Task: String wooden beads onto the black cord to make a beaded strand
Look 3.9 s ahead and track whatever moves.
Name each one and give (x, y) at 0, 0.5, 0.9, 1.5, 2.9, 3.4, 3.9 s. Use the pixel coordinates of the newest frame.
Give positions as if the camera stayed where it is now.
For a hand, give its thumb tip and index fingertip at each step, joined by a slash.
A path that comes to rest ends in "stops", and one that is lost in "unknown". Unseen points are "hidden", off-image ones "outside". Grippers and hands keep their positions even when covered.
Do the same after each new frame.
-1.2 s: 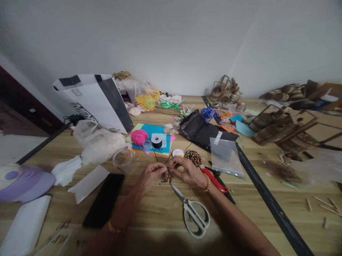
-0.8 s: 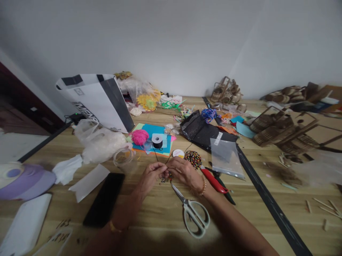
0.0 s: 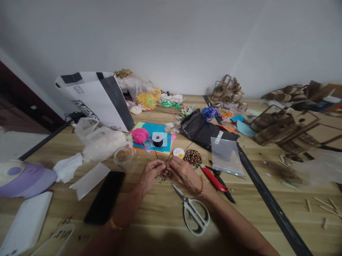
left hand: (167, 167)/(166, 167) (167, 169)/(166, 168) (168, 169)/(168, 172) (169, 169)/(169, 172) (165, 168)/(167, 169) (173, 166)/(170, 176) (172, 168)/(169, 171)
right hand: (169, 168)/(168, 172) (169, 168)/(169, 172) (172, 162)/(170, 165) (168, 166)/(168, 168) (171, 164)/(172, 165) stops

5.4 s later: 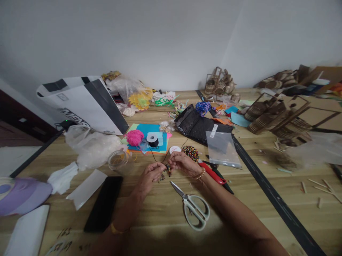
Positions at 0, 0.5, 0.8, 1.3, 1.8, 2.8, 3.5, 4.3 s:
right hand: (171, 161)/(172, 160) (171, 161)/(172, 161) (169, 165)/(170, 165) (168, 168)/(166, 170) (167, 165)/(167, 167) (166, 167)/(167, 169) (166, 166)/(166, 167) (165, 166)/(163, 168)

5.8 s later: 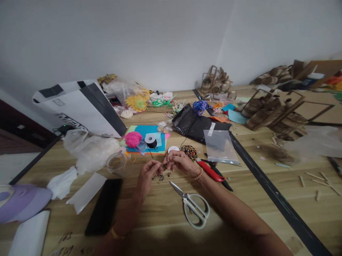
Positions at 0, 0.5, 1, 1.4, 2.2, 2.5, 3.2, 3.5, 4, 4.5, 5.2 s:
wooden bead bracelet strand: (163, 168) (165, 170) (166, 170) (166, 170) (165, 167) (161, 173) (168, 192) (172, 198) (177, 196) (168, 191) (168, 189)
left hand: (161, 164)/(161, 168) (163, 166)/(162, 169) (163, 166)/(162, 170) (164, 166)/(164, 171) (165, 167)/(164, 170) (158, 166)/(158, 170) (173, 186)/(173, 192) (177, 192)/(177, 196) (181, 194)/(180, 197) (173, 183)/(175, 188) (173, 182)/(173, 186)
right hand: (168, 159)/(169, 161) (163, 169)/(163, 168) (167, 169)/(166, 166) (165, 168)/(166, 166) (171, 160)/(170, 160) (166, 176)/(165, 172) (173, 184)/(177, 187) (177, 189)/(182, 193) (180, 190)/(184, 193) (178, 180)/(181, 185) (175, 178)/(178, 183)

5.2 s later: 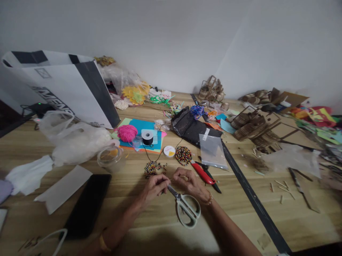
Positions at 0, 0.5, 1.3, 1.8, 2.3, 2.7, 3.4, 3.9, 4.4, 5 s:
white-handled scissors: (182, 203) (182, 203) (187, 199) (192, 202) (190, 206) (186, 202) (185, 202) (183, 197) stops
left hand: (171, 181)/(169, 186) (169, 180)/(171, 181) (169, 179)/(170, 178) (168, 177)/(170, 178) (168, 177)/(170, 178) (169, 179)/(170, 180) (172, 183)/(170, 188) stops
right hand: (174, 177)/(175, 183) (187, 185)/(182, 177) (195, 210)/(188, 191) (191, 215)/(186, 195) (188, 224)/(185, 213) (183, 214)/(182, 210) (183, 215)/(176, 197) (179, 212)/(176, 191) (178, 207)/(175, 189) (181, 205)/(176, 193)

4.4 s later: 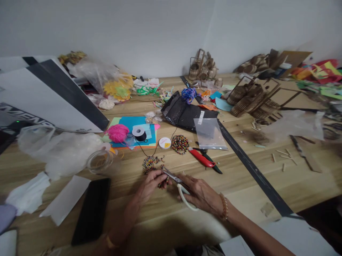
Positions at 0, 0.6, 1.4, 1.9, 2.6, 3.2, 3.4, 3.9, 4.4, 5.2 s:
wooden bead bracelet strand: (164, 182) (165, 183) (162, 179) (165, 172) (162, 175) (163, 173) (162, 172) (167, 176) (163, 176) (181, 145)
left hand: (169, 175)/(170, 180) (170, 177)/(171, 182) (163, 173)/(163, 171) (163, 172)/(163, 165) (160, 167)/(160, 176) (158, 168)/(159, 173) (156, 166)/(158, 170) (163, 170)/(165, 175) (161, 169)/(162, 174) (161, 169)/(162, 170)
right hand: (179, 197)/(174, 181) (181, 195)/(176, 184) (188, 195)/(180, 185) (169, 169)/(171, 171) (167, 174)/(166, 178) (172, 168)/(169, 169) (170, 171)/(166, 168) (170, 168)/(164, 169) (167, 174)/(167, 172) (182, 142)/(181, 141)

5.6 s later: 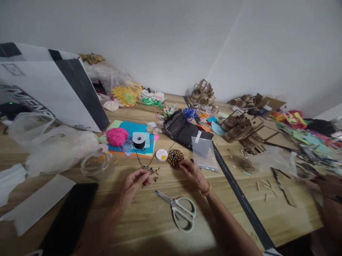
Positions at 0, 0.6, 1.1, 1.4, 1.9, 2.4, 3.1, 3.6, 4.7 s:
pile of loose wooden beads: (149, 172) (146, 175) (151, 174) (151, 177) (150, 182) (150, 178) (147, 180) stops
left hand: (151, 174)/(150, 176) (139, 170)/(142, 167) (151, 177)/(152, 162) (150, 181)/(153, 166) (150, 186)/(151, 169) (151, 186)/(150, 169) (146, 181)/(147, 168) (148, 182)/(153, 179) (172, 220)/(175, 222)
right hand: (180, 167)/(178, 168) (160, 176)/(160, 177) (153, 190)/(154, 167) (149, 199)/(151, 169) (147, 203)/(149, 172) (154, 189)/(153, 166) (166, 180)/(166, 181) (174, 185)/(176, 189) (171, 181)/(164, 178)

